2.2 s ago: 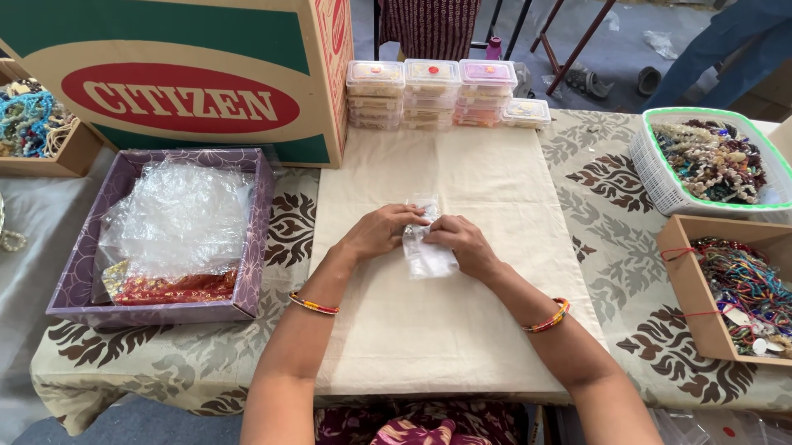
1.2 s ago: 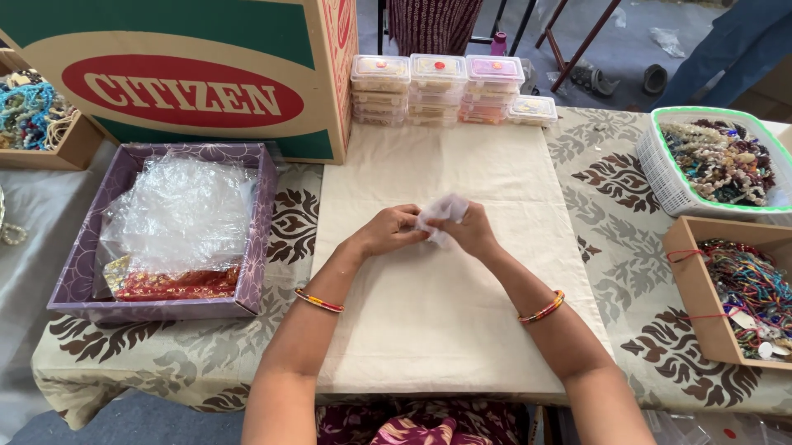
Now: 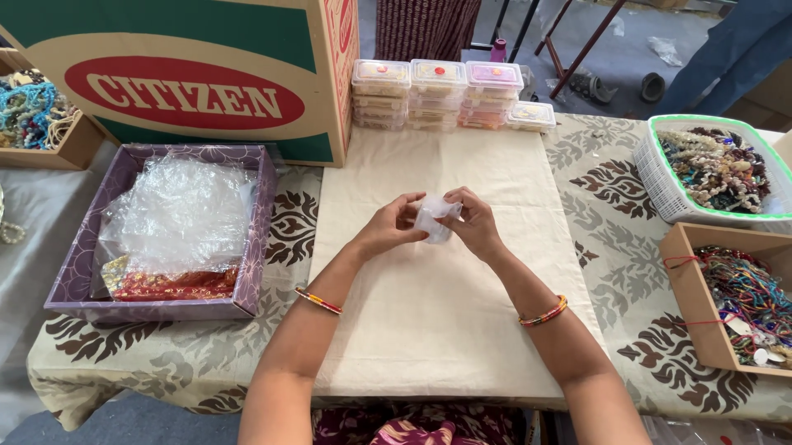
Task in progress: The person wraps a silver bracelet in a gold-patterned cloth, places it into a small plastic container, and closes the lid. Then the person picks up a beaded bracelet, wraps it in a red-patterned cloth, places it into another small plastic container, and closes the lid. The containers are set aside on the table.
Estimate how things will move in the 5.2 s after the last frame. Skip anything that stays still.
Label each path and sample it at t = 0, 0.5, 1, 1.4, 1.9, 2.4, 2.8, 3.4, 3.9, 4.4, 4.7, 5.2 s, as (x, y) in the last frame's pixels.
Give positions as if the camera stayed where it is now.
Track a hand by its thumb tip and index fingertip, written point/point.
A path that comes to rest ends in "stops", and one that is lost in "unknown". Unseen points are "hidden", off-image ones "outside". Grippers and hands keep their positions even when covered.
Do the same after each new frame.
small clear plastic packet with bracelet: (436, 218) (436, 221) (433, 210) (432, 207) (426, 213) (420, 232) (419, 229) (418, 225) (419, 228) (421, 233) (417, 246) (421, 242)
left hand: (426, 235)/(421, 194) (428, 228)/(431, 207) (426, 222)/(428, 207) (423, 224)/(429, 196) (412, 215)/(419, 193) (414, 231)/(424, 225) (405, 235)/(411, 229) (411, 237)/(419, 217) (400, 243)/(414, 241) (414, 253)/(407, 243) (417, 246)/(422, 235) (415, 251)/(427, 230)
right hand: (438, 217)/(444, 204) (440, 212)/(457, 197) (439, 215)/(441, 213) (441, 215)/(437, 214) (435, 217)/(434, 221) (427, 260)/(426, 259) (425, 243)/(430, 239) (427, 256)/(421, 242) (430, 257)/(422, 251) (426, 250)/(427, 239) (426, 274)/(419, 268) (418, 279)/(417, 278)

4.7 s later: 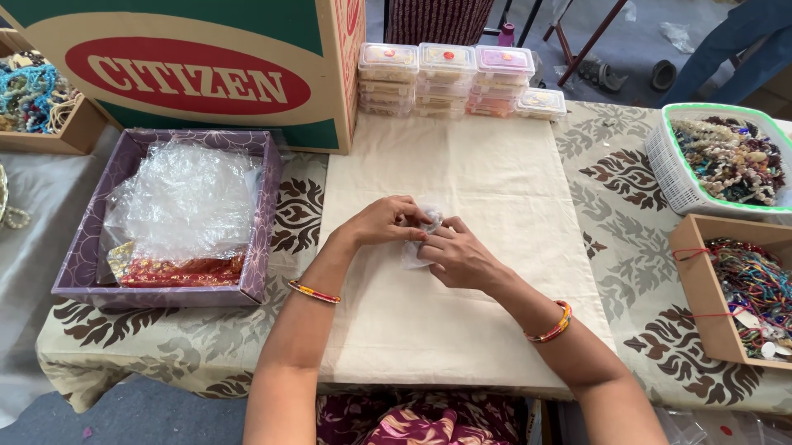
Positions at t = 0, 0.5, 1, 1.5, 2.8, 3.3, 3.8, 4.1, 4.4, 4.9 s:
small clear plastic packet with bracelet: (423, 235) (426, 231) (426, 230) (430, 219) (432, 209) (431, 210) (453, 199) stops
red gold-patterned organza pouch: (181, 271) (181, 271) (181, 271) (181, 271) (181, 271) (181, 271) (202, 264) (189, 264) (173, 248) (304, 114)
left hand: (423, 235)/(428, 224) (421, 241)/(433, 219) (414, 230)/(426, 224) (429, 237)/(411, 224) (434, 221)/(429, 206) (413, 186)/(403, 174) (181, 276)/(149, 254) (152, 248)/(145, 235) (136, 223)/(138, 212) (294, 118)/(297, 111)
right hand: (432, 263)/(424, 258) (423, 269)/(422, 268) (433, 225)/(430, 222) (426, 218)/(428, 197) (442, 211)/(449, 201) (441, 207)/(438, 187) (462, 190)/(458, 176) stops

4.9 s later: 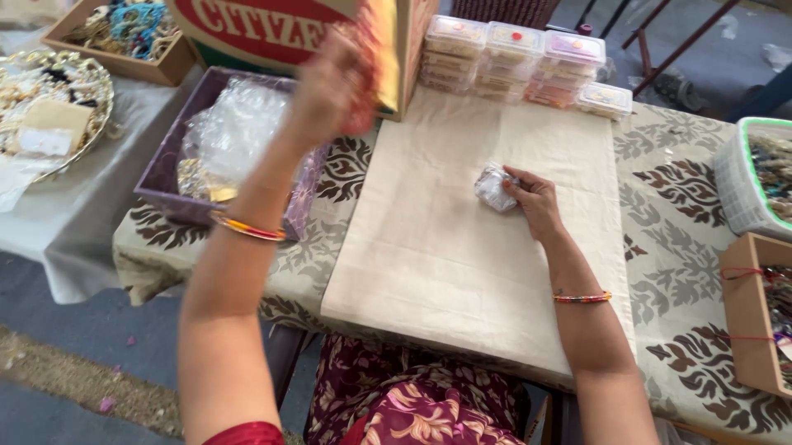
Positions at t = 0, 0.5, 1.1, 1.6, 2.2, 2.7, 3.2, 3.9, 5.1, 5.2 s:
small clear plastic packet with bracelet: (495, 187) (489, 192) (529, 166) (483, 213) (484, 179) (491, 204) (485, 205) (465, 153) (472, 133) (473, 129)
red gold-patterned organza pouch: (369, 64) (420, 158) (454, 161) (450, 165) (461, 156) (468, 155) (467, 158) (465, 148) (481, 161) (489, 157)
left hand: (358, 76)/(362, 71) (460, 172)/(453, 152) (483, 211)/(475, 190) (459, 179)/(459, 191) (475, 201)/(476, 182) (484, 212)/(500, 178) (471, 206)/(489, 178) (469, 196)/(493, 167) (446, 166)/(454, 145) (435, 142)/(444, 119)
right hand: (505, 181)/(503, 166) (500, 185)/(496, 171) (544, 167)/(549, 154) (491, 207)/(483, 190) (500, 185)/(502, 168) (500, 185)/(510, 185) (496, 196)/(497, 189) (465, 189)/(457, 170) (509, 185)/(498, 168) (502, 176)/(490, 161)

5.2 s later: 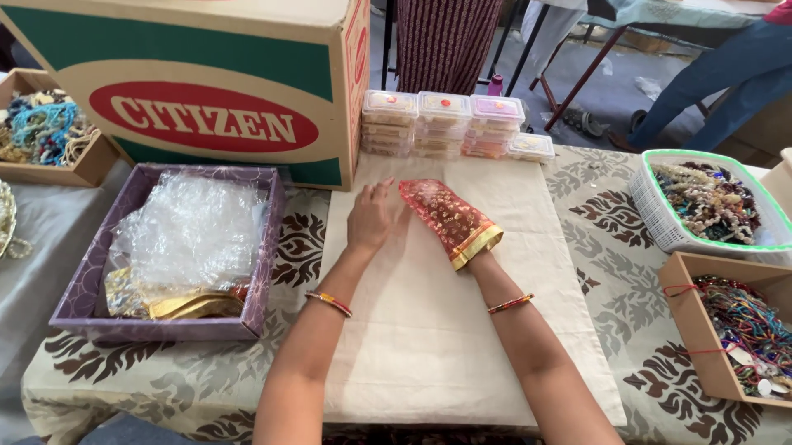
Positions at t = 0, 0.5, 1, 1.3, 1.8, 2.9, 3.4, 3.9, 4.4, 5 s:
small clear plastic packet with bracelet: (427, 194) (432, 205) (417, 229) (426, 234) (432, 239) hidden (423, 259) (420, 258) hidden hidden
red gold-patterned organza pouch: (449, 221) (460, 230) (449, 212) (453, 223) (458, 227) (439, 241) (434, 261) (436, 265) (444, 255) (435, 233)
left hand: (391, 208)/(396, 186) (425, 212)/(428, 191) (418, 219)/(420, 203) (420, 238)/(426, 223) (432, 226)/(436, 220) (406, 252)/(420, 240) (409, 245)/(412, 246) (405, 249)/(403, 243) (403, 247)/(404, 240) (392, 223)/(395, 222)
right hand: (463, 235)/(448, 221) (466, 202)/(444, 199) (512, 206)/(495, 190) (485, 230)/(495, 214) (489, 218)/(491, 217) (432, 265)/(421, 245) (443, 263)/(443, 250) (443, 266)/(453, 262) (469, 231)/(472, 209) (469, 276)/(459, 221)

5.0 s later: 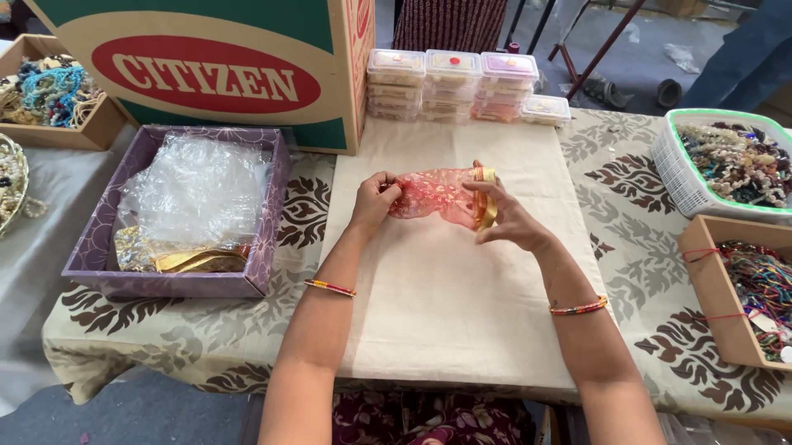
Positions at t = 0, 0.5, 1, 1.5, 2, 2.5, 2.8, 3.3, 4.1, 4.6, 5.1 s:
small clear plastic packet with bracelet: hidden (431, 195) (426, 197) (444, 215) (433, 214) (423, 188) (413, 192) hidden hidden (432, 197) (436, 200)
red gold-patterned organza pouch: (442, 197) (455, 181) (439, 185) (450, 195) (437, 197) (454, 185) (444, 197) (434, 199) (443, 200) (432, 226) (429, 208)
left hand: (398, 187)/(402, 185) (429, 213)/(419, 186) (411, 184)/(414, 179) (427, 191)/(433, 190) (426, 185)/(433, 181) (422, 198)/(417, 183) (397, 200)/(405, 193) (395, 206)/(411, 199) (431, 222)/(432, 178) (417, 213)/(430, 210) (416, 219)/(421, 204)
right hand: (475, 240)/(467, 184) (499, 180)/(499, 178) (476, 218)/(482, 157) (465, 197)/(469, 187) (454, 212)/(459, 209) (503, 184)/(497, 176) (498, 190)/(494, 186) (461, 200)/(475, 185) (478, 203)/(471, 183) (450, 231)/(449, 220) (465, 218)/(460, 216)

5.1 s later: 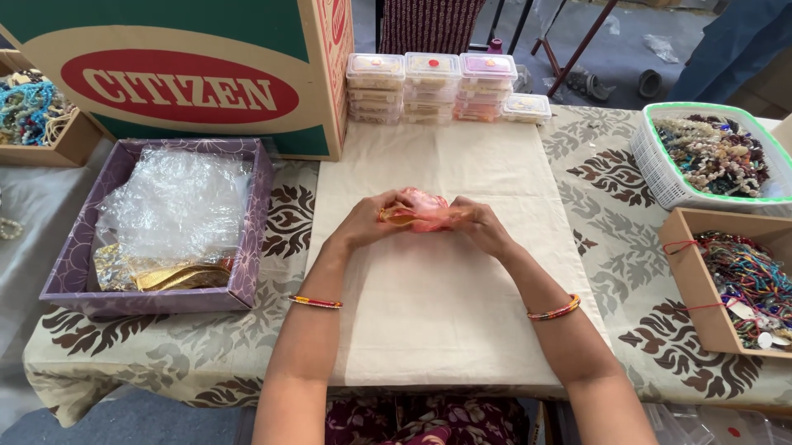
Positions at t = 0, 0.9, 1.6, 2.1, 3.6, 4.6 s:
red gold-patterned organza pouch: (418, 213) (425, 208) (418, 196) (425, 198) (423, 211) (423, 211)
left hand: (405, 225)/(410, 209) (410, 199)/(405, 175) (424, 207)/(420, 193) (434, 220)/(436, 195) (421, 222)/(430, 199) (398, 193)/(436, 190)
right hand: (455, 221)/(449, 219) (451, 214)/(440, 198) (445, 202)/(443, 191) (452, 192)/(456, 197) (442, 201)/(436, 202) (429, 215)/(434, 205)

